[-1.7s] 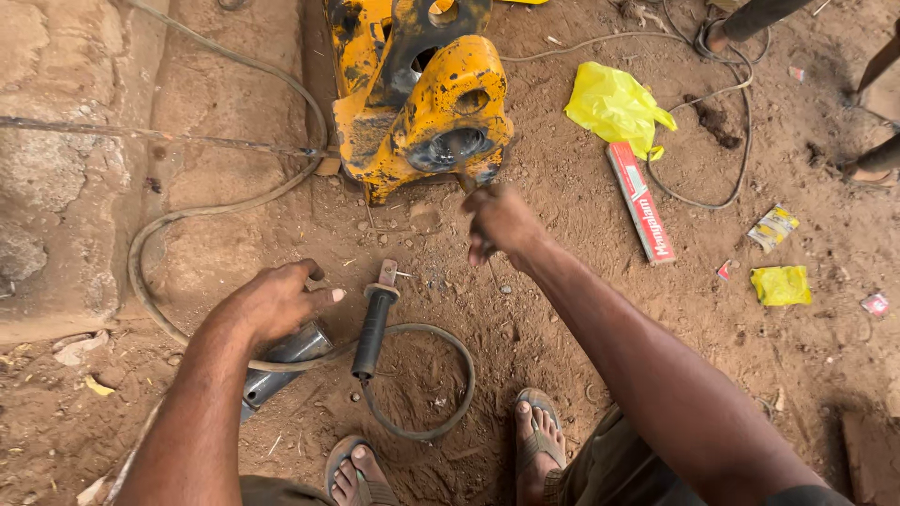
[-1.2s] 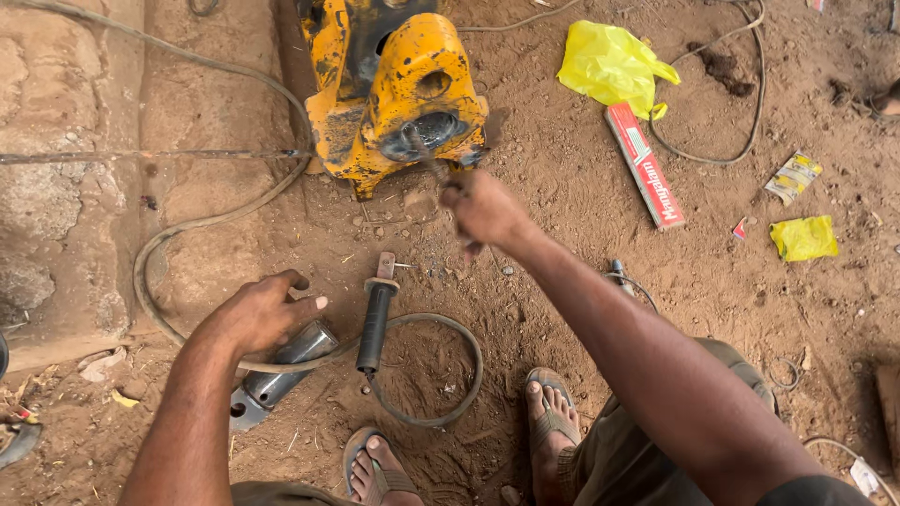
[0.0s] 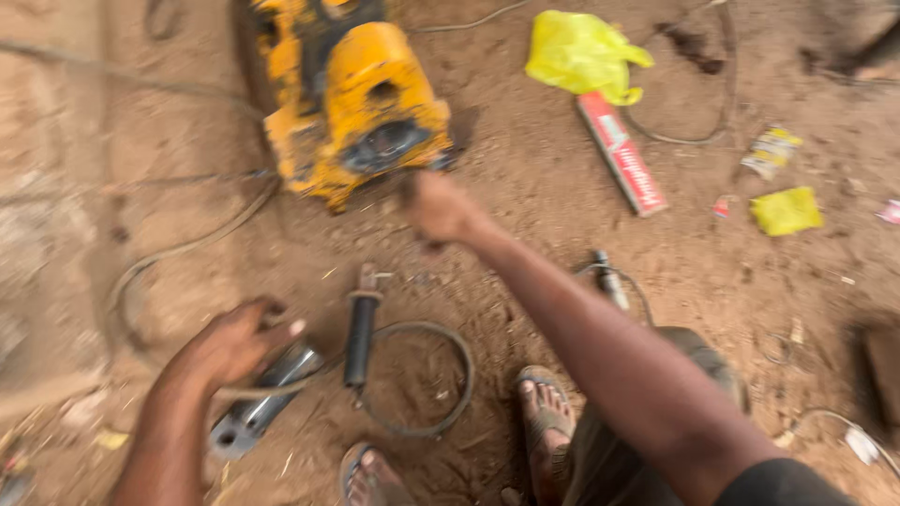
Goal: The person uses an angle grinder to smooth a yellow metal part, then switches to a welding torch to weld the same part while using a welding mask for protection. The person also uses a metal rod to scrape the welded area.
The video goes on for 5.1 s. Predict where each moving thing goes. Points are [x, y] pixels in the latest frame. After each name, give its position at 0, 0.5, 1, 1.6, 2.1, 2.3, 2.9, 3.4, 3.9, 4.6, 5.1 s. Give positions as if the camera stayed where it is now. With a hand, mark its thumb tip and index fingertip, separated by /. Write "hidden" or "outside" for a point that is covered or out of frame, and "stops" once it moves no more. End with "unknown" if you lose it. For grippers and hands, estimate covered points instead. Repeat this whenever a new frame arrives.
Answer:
thin metal chipping rod: [412, 183] [398, 184] [431, 165] [410, 173] [395, 177] [388, 181] [422, 183] [427, 191] [416, 189] [429, 193] [406, 199]
right hand: [398, 202]/[413, 212] [392, 213]/[401, 232] [417, 175]/[430, 199] [408, 205]/[408, 201] [399, 190]/[409, 207] [397, 195]/[405, 210] [418, 207]/[418, 214] [428, 209]/[426, 218] [432, 211]/[431, 204] [420, 212]/[429, 217] [409, 220]/[429, 236]

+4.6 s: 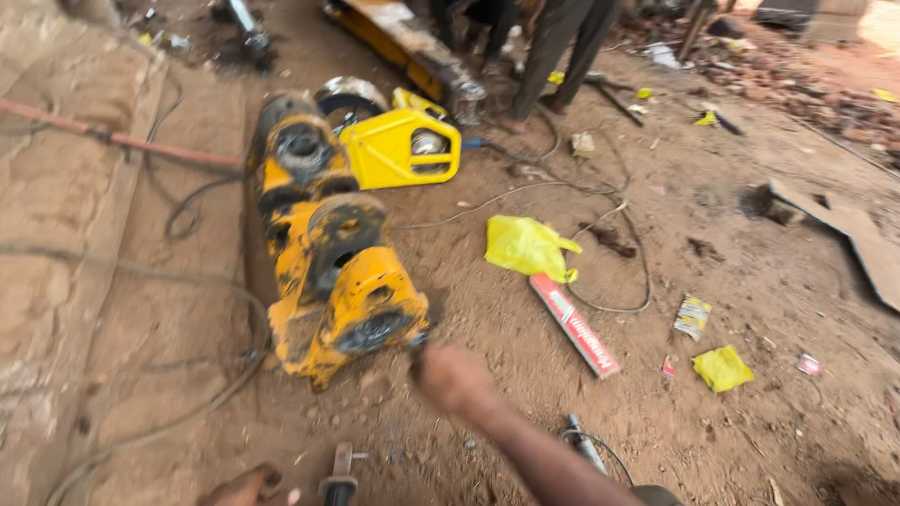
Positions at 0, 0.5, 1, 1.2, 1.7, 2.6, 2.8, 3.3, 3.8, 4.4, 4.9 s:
thin metal chipping rod: [418, 354] [399, 361] [406, 352] [402, 353] [399, 343] [382, 367] [368, 371] [376, 370] [409, 347] [385, 364] [376, 363]
left hand: [320, 460]/[300, 440] [360, 446]/[339, 428] [293, 482]/[268, 465] [246, 494]/[220, 476] outside outside/[249, 505] outside/[253, 498] outside/[250, 489] outside/[255, 485] outside/[259, 489] outside/[262, 497]
right hand: [411, 372]/[418, 376] [403, 380]/[420, 394] [415, 373]/[424, 387] [412, 374]/[410, 368] [402, 366]/[398, 335] [390, 387]/[384, 356] [386, 396]/[377, 379] [394, 395]/[383, 369] [414, 368]/[405, 358] [400, 377]/[397, 366] [382, 366]/[373, 361]

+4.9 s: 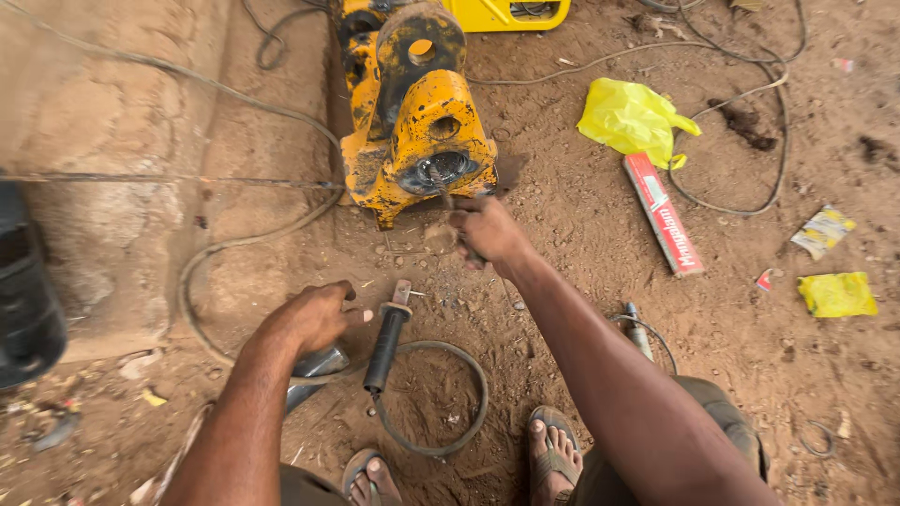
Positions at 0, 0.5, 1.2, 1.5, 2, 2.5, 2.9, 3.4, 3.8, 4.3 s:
thin metal chipping rod: [451, 208] [460, 211] [457, 194] [443, 212] [463, 215] [457, 206] [465, 206] [443, 204] [455, 215] [434, 200]
left hand: [367, 318]/[344, 299] [339, 347]/[302, 324] [339, 326]/[323, 304] [343, 315]/[327, 297] [349, 308]/[333, 297] [343, 308]/[334, 295] [346, 310]/[333, 295] stops
right hand: [456, 211]/[449, 207] [463, 219]/[461, 234] [462, 218]/[461, 213] [444, 221]/[444, 209] [460, 210]/[452, 212] [464, 209]/[452, 209] [468, 205]/[450, 209] [450, 210]/[444, 209] [448, 204]/[447, 205] [415, 223]/[424, 203]

